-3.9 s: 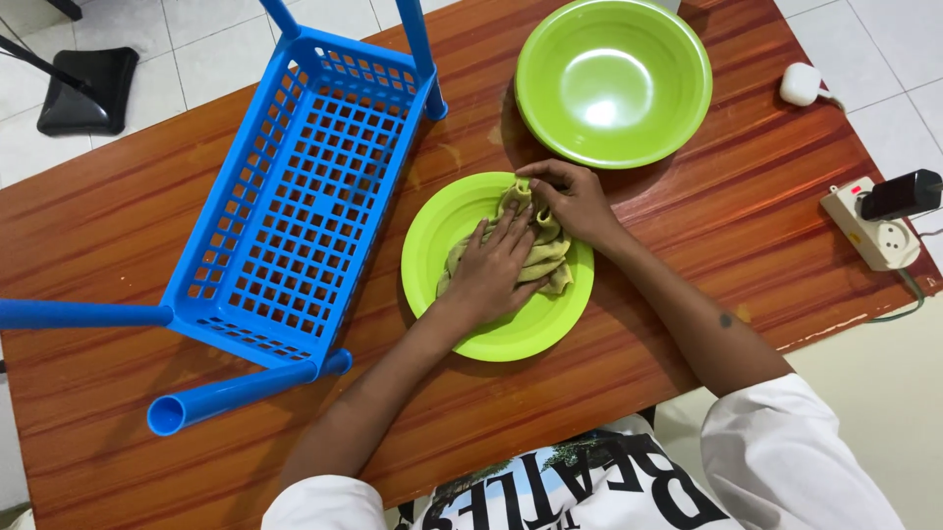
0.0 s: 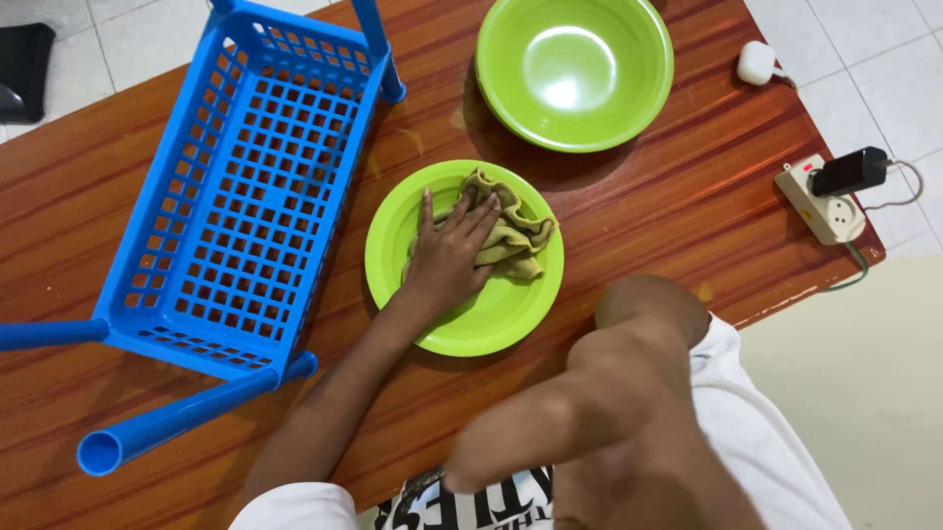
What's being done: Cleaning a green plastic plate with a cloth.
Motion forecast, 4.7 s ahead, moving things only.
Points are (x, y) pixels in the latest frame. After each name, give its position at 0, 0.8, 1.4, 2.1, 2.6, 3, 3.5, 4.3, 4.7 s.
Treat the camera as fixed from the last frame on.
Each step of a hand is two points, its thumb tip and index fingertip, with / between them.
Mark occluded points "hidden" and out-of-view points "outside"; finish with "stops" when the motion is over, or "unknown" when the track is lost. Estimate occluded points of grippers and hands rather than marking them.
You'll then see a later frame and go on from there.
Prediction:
olive-green cloth: (494, 231) (494, 233) (489, 238) (465, 206) (461, 197) (518, 263) (461, 217) (458, 216) (474, 222)
left hand: (485, 268)/(495, 203) (492, 270)/(496, 204) (493, 270)/(494, 215) (483, 234)/(477, 181) (483, 224)/(477, 171) (523, 297)/(549, 264) (481, 246)/(473, 201) (495, 252)/(491, 214) (500, 252)/(493, 214)

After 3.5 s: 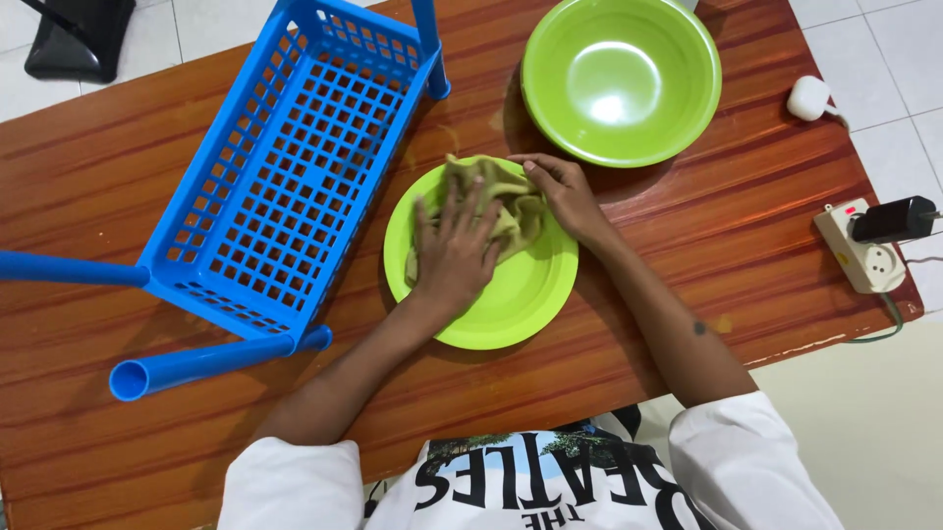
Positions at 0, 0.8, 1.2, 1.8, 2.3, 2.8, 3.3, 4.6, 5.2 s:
olive-green cloth: (483, 215) (481, 214) (496, 222) (510, 261) (481, 211) (477, 202) (494, 221) (477, 225) (521, 277)
left hand: (500, 245)/(497, 201) (513, 253)/(513, 214) (519, 253)/(515, 215) (524, 295)/(541, 257) (505, 242)/(489, 194) (501, 231)/(495, 189) (505, 249)/(530, 225) (472, 246)/(512, 208) (492, 296)/(532, 270)

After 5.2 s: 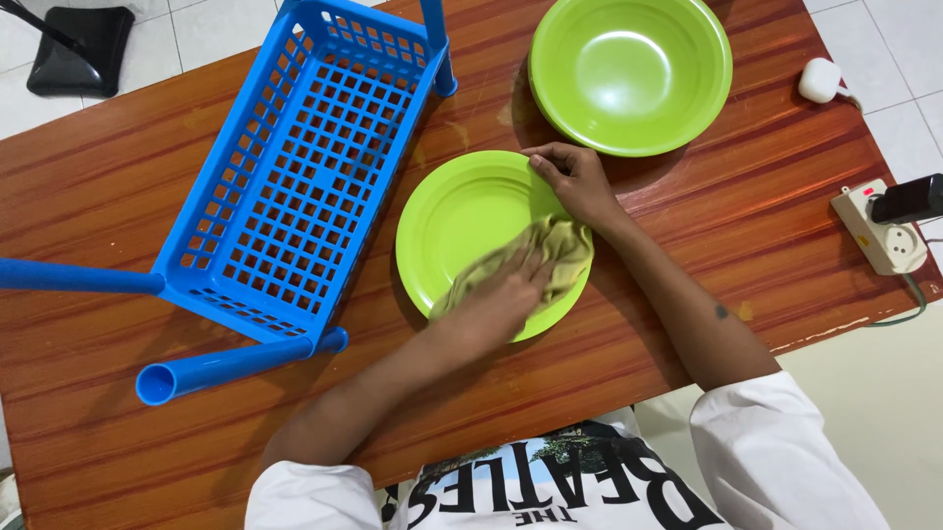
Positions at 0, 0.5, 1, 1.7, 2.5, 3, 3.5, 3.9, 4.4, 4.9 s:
olive-green cloth: (528, 268) (541, 298) (482, 220) (487, 192) (540, 291) (532, 261) (453, 200) (453, 308) (498, 250) (478, 263)
left hand: (498, 287)/(539, 261) (529, 332)/(565, 320) (458, 245)/(471, 224) (492, 220)/(519, 175) (551, 326)/(562, 306) (547, 281)/(563, 248) (461, 232)/(478, 197) (465, 331)/(465, 312) (512, 264)/(515, 229) (488, 233)/(493, 205)

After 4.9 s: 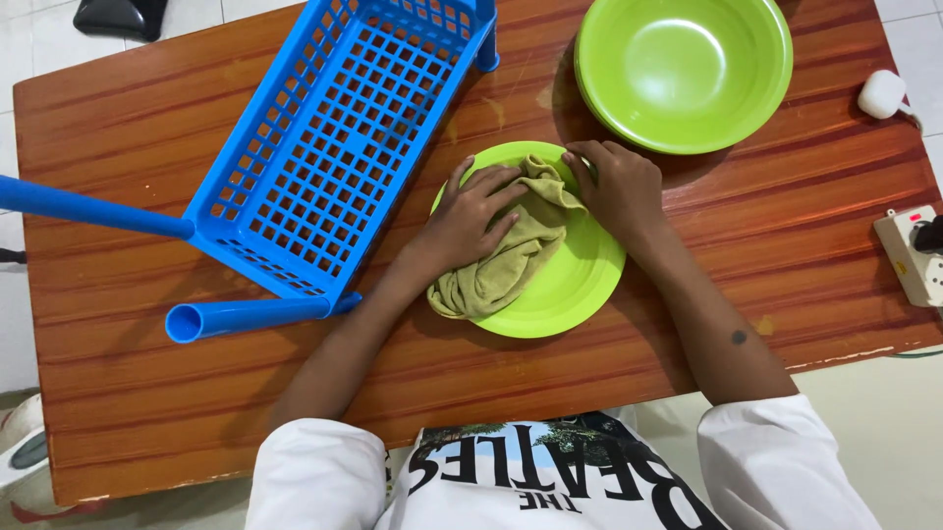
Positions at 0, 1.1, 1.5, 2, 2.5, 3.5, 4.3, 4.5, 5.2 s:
olive-green cloth: (502, 247) (509, 240) (519, 219) (574, 188) (607, 199) (535, 267) (579, 207) (563, 224) (553, 206)
green plastic plate: (528, 240) (537, 238) (551, 235) (546, 233) (544, 233) (546, 229) (547, 236) stops
left hand: (516, 218)/(524, 189) (467, 174)/(478, 155) (481, 167)/(499, 148) (478, 157)/(502, 144) (471, 148)/(504, 145) (463, 142)/(503, 142) (481, 152)/(510, 149) (480, 152)/(508, 147) (489, 159)/(511, 149)
right hand: (568, 156)/(572, 149) (504, 264)/(514, 225) (507, 253)/(503, 200) (550, 215)/(553, 174) (557, 239)/(579, 198) (505, 281)/(508, 237) (548, 214)/(573, 168) (561, 261)/(567, 188) (505, 257)/(513, 198)

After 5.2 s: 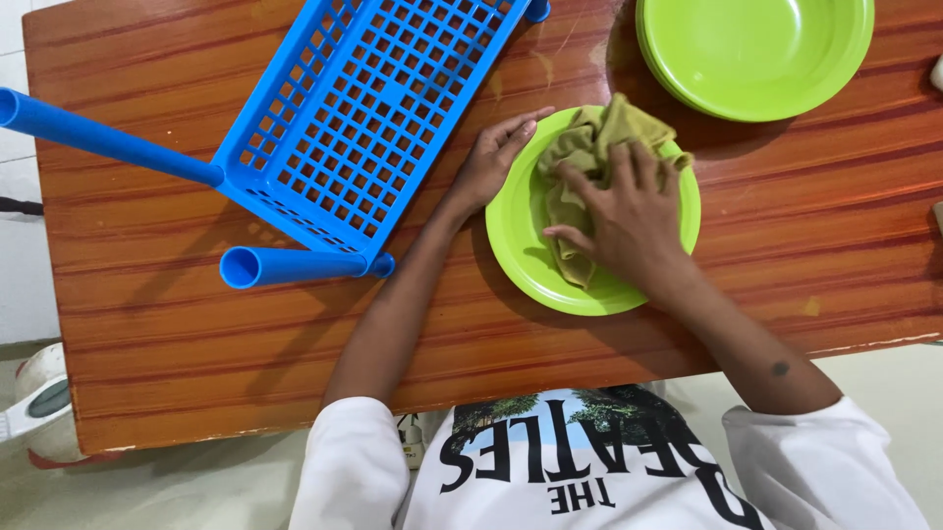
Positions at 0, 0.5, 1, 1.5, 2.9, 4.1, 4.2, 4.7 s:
olive-green cloth: (604, 177) (623, 147) (627, 153) (637, 176) (585, 164) (580, 190) (574, 194) (575, 199)
left hand: (532, 122)/(554, 112) (527, 118)/(553, 112) (520, 115)/(543, 111) (516, 121)/(539, 114) (522, 123)/(546, 116) (554, 179)/(556, 117) stops
right hand: (547, 230)/(560, 166) (585, 197)/(590, 146) (587, 211)/(594, 154) (594, 231)/(601, 177) (565, 211)/(580, 147) (542, 254)/(556, 213) (531, 341)/(523, 330) (523, 472)/(507, 468)

